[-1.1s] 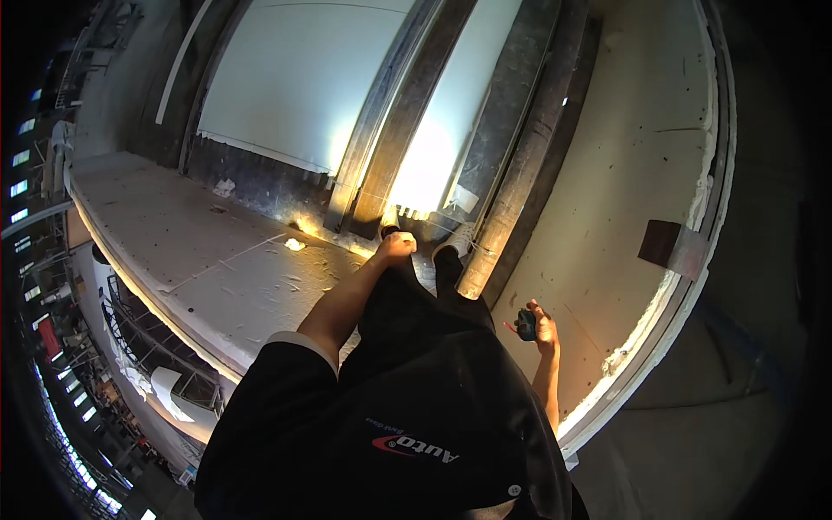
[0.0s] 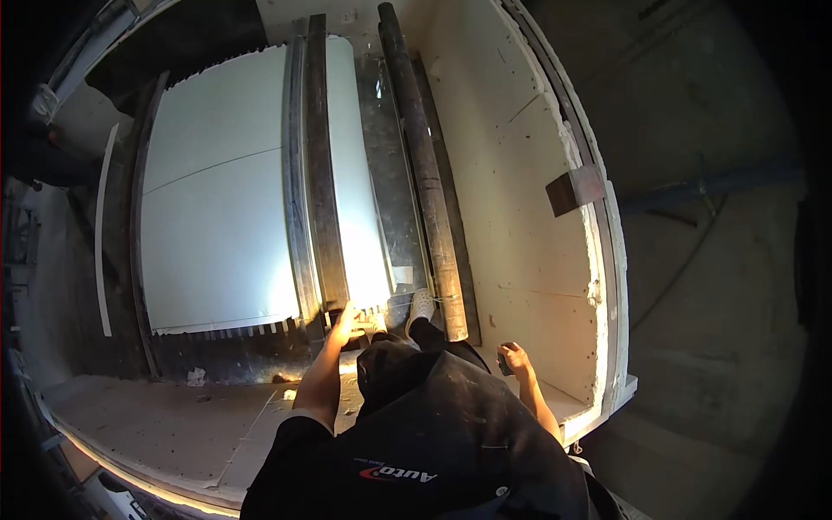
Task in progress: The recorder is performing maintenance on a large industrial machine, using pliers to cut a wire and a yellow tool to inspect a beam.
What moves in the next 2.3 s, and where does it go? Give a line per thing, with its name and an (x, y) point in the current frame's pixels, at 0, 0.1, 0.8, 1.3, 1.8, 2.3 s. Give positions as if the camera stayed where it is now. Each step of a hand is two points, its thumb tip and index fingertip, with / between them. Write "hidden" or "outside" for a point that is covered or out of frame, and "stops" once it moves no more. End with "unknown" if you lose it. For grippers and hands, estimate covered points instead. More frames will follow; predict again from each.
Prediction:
small black and teal hand tool: (504, 364) (499, 378) (506, 392) (513, 385) (517, 357) (506, 306)
left hand: (354, 303)/(362, 310) (360, 297)/(363, 305) (346, 309)/(350, 312) (351, 307)/(354, 311) (347, 316)/(350, 319) (374, 336)/(377, 340)
right hand: (499, 347)/(500, 346) (492, 361)/(496, 360) (513, 377)/(514, 372) (514, 370)/(513, 368) (512, 343)/(519, 339) (497, 293)/(492, 288)

